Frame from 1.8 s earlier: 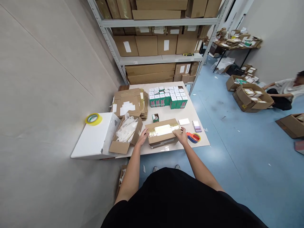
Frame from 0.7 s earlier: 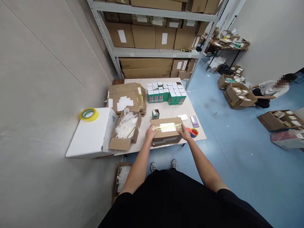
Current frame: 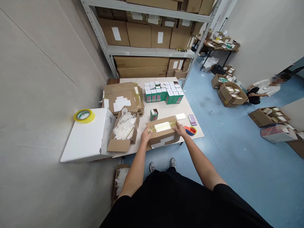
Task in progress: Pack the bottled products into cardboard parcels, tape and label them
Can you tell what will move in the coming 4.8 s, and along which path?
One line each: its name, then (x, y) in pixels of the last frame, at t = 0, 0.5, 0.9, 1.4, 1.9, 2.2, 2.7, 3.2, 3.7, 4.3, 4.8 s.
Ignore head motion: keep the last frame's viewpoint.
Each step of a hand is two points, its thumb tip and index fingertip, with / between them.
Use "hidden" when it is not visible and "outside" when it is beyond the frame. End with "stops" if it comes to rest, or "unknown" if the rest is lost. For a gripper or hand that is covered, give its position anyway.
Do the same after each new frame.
brown cardboard shipping box: (163, 132) (161, 130) (166, 133) (163, 133) (163, 133) (163, 133) (167, 132) (169, 132) (169, 132) (171, 131) (173, 132)
orange and blue tape dispenser: (190, 130) (190, 130) (190, 130) (190, 130) (190, 130) (190, 129) (186, 131) (192, 129) (179, 123) (174, 128) (173, 128)
left hand: (151, 131)/(149, 127) (148, 129)/(147, 125) (155, 132)/(154, 128) (154, 132)/(150, 127) (153, 132)/(148, 128) (153, 132)/(147, 128) (159, 130)/(154, 127) (160, 131)/(154, 127) (161, 131)/(156, 127) (164, 130)/(159, 123) (169, 124)/(169, 124)
right hand: (173, 128)/(177, 121) (171, 126)/(175, 119) (177, 133)/(180, 125) (175, 132)/(177, 125) (175, 133)/(176, 127) (185, 126)/(186, 121) (187, 133)/(188, 131) (193, 131)/(194, 128) (184, 127)/(182, 124) (176, 132)/(175, 128) (176, 133)/(175, 128)

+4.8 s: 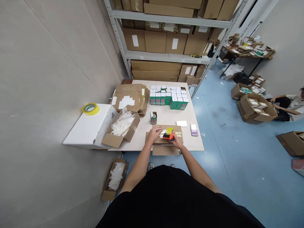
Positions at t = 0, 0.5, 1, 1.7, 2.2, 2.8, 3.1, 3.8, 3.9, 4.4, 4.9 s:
orange and blue tape dispenser: (169, 134) (170, 133) (169, 131) (168, 131) (168, 132) (169, 132) (170, 132) (168, 132) (171, 133) (195, 132) (193, 139)
left hand: (162, 130)/(163, 129) (153, 127)/(153, 129) (150, 129)/(150, 132) (149, 131)/(149, 133) (146, 133)/(145, 135) (153, 134)/(152, 136) unknown
right hand: (168, 140)/(168, 135) (171, 136)/(171, 132) (167, 133)/(173, 132) (166, 133)/(172, 130) (167, 133)/(173, 131) (167, 133)/(173, 132) (169, 132)/(173, 132) (167, 134)/(172, 131) (170, 134)/(175, 130) (195, 132)/(200, 131) (189, 138)/(192, 137)

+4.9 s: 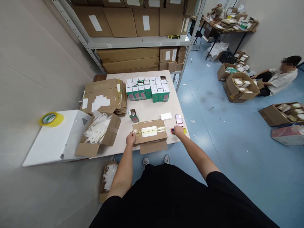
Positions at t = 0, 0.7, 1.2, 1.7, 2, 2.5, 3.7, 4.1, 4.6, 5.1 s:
brown cardboard shipping box: (150, 134) (151, 134) (151, 134) (151, 134) (151, 134) (151, 134) (153, 121) (156, 126) (153, 122) (153, 126)
orange and blue tape dispenser: (178, 131) (182, 133) stops
left hand: (135, 133)/(136, 133) (135, 133)/(135, 133) (135, 133)/(135, 133) (135, 133)/(136, 133) (135, 133)/(136, 133) (135, 133)/(136, 134) (139, 124)/(139, 121) (143, 137)/(142, 127) (142, 136)/(136, 127) (140, 126)/(142, 122)
right hand: (173, 131)/(176, 130) (179, 135)/(180, 133) (168, 131)/(168, 132) (168, 132)/(167, 133) (169, 135)/(165, 132) (163, 128)/(163, 132) (172, 126)/(173, 124) (169, 137)/(171, 127) (176, 126)/(172, 124) (166, 122)/(163, 118)

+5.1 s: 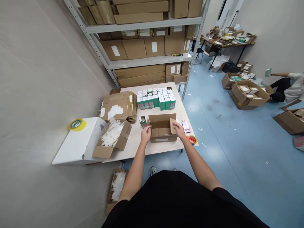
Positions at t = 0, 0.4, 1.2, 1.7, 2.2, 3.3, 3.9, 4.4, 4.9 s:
brown cardboard shipping box: (161, 128) (162, 130) (163, 132) (147, 138) (135, 142) (135, 145) (135, 144) (136, 144) (139, 145)
white foam wrapping sheet: hidden hidden hidden hidden hidden (118, 128) (108, 113) (123, 126) (136, 137)
left hand: (150, 129)/(151, 126) (155, 144)/(152, 133) (154, 144)/(153, 145) (145, 154)/(144, 155) (134, 160)/(133, 160) (133, 161)/(132, 162) (133, 161)/(132, 162) (133, 160)/(132, 160) (135, 161)/(135, 162)
right hand: (173, 125)/(171, 122) (171, 138)/(171, 129) (173, 140)/(175, 130) (154, 139)/(153, 129) (122, 137)/(119, 131) (115, 122)/(115, 121) (105, 106)/(105, 106) unknown

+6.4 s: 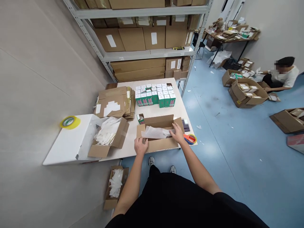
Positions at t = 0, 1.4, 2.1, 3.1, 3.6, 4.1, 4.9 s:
green and white product carton: (141, 118) (141, 118) (141, 118) (139, 119) (133, 122) (126, 118) (159, 129)
left hand: (146, 140)/(145, 137) (164, 125)/(163, 119) (162, 121)/(163, 117) (139, 121)/(136, 117) (132, 123)/(128, 119) (116, 121)/(110, 115) (150, 131)/(146, 125)
right hand: (169, 131)/(171, 123) (185, 125)/(187, 121) (181, 115)/(181, 110) (141, 116)/(141, 115) (135, 118)/(135, 116) (136, 114)/(137, 110) (168, 125)/(169, 120)

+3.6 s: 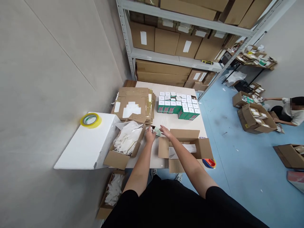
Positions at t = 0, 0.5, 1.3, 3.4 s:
brown cardboard shipping box: (184, 149) (184, 149) (184, 149) (165, 148)
green and white product carton: (156, 131) (155, 127) (186, 147) (159, 154)
left hand: (155, 132)/(150, 126) (146, 130)/(139, 122) (179, 147)/(173, 139) (158, 163)/(156, 163)
right hand: (161, 127)/(159, 125) (166, 126)/(166, 121) (197, 144)/(196, 138) unknown

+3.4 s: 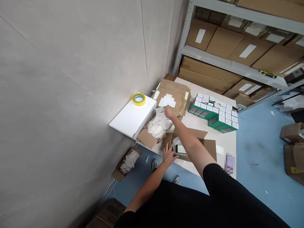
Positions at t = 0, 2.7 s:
brown cardboard shipping box: (189, 146) (201, 153)
left hand: (178, 157)/(176, 155) (178, 142)/(174, 134)

